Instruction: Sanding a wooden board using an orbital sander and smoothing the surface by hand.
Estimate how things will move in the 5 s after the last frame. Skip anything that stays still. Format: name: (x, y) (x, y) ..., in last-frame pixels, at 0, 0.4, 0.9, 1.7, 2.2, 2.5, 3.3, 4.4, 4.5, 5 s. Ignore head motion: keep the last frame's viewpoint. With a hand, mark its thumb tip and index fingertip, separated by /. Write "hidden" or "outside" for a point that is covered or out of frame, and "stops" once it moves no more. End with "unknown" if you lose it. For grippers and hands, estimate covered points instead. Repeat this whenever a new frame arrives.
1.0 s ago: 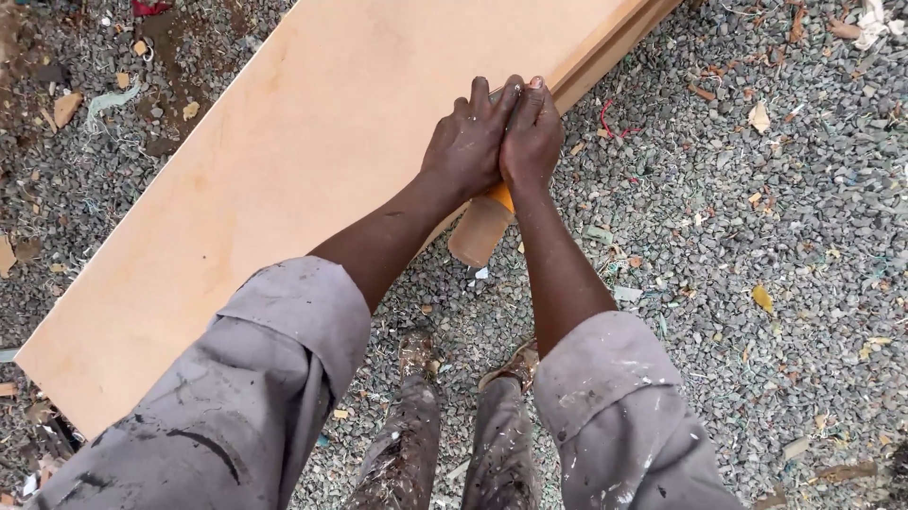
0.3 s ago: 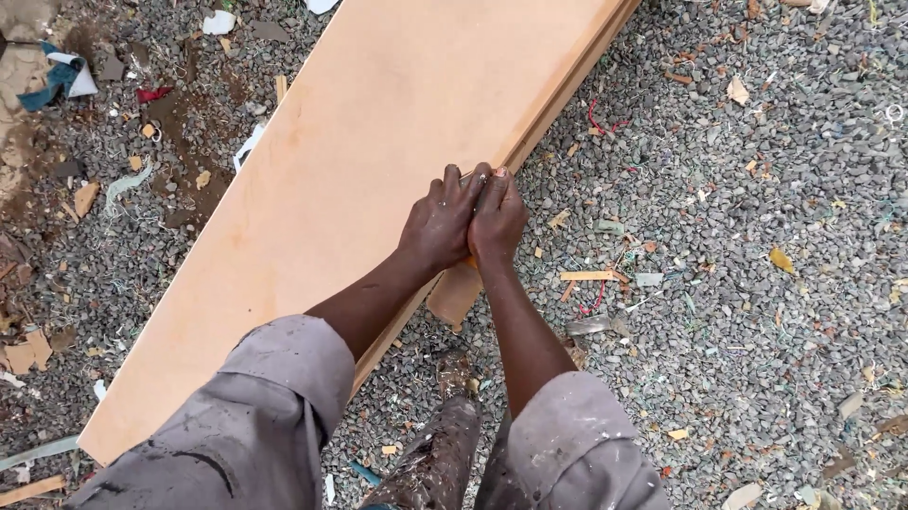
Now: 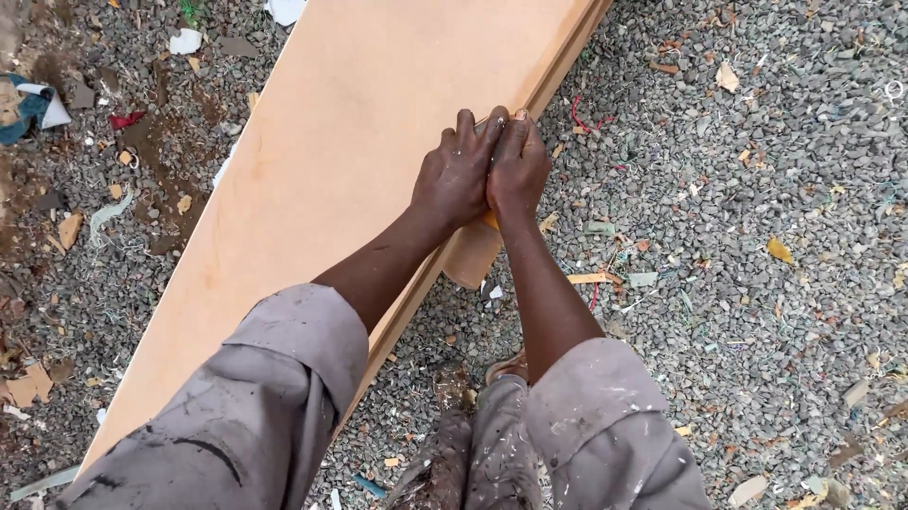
orbital sander with dust canister: (487, 203) (517, 128) (514, 20) (490, 66) (514, 48) (501, 60) (514, 46) (477, 114) (477, 112) (500, 53)
left hand: (492, 189)/(501, 114) (536, 99)/(535, 37) (530, 1)/outside (497, 53)/outside (538, 5)/outside (524, 24)/outside (543, 9)/outside (484, 106)/(504, 46) (482, 98)/(502, 42) (505, 38)/outside
right hand: (522, 117)/(503, 117) (554, 35)/(527, 55) outside (513, 11)/outside outside (532, 6)/outside outside (505, 64)/(529, 45) (504, 60)/(528, 41) outside

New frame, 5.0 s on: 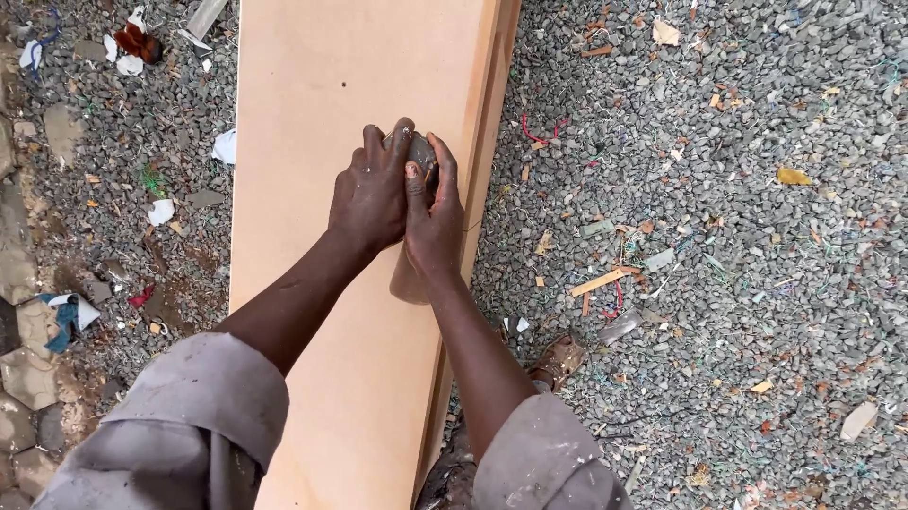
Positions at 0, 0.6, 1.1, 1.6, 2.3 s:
orbital sander with dust canister: (413, 208) (439, 144) (471, 22) outside outside
left hand: (413, 186)/(412, 128) (452, 106)/(441, 58) outside outside outside
right hand: (417, 161)/(437, 128) (448, 90)/(462, 62) outside outside outside

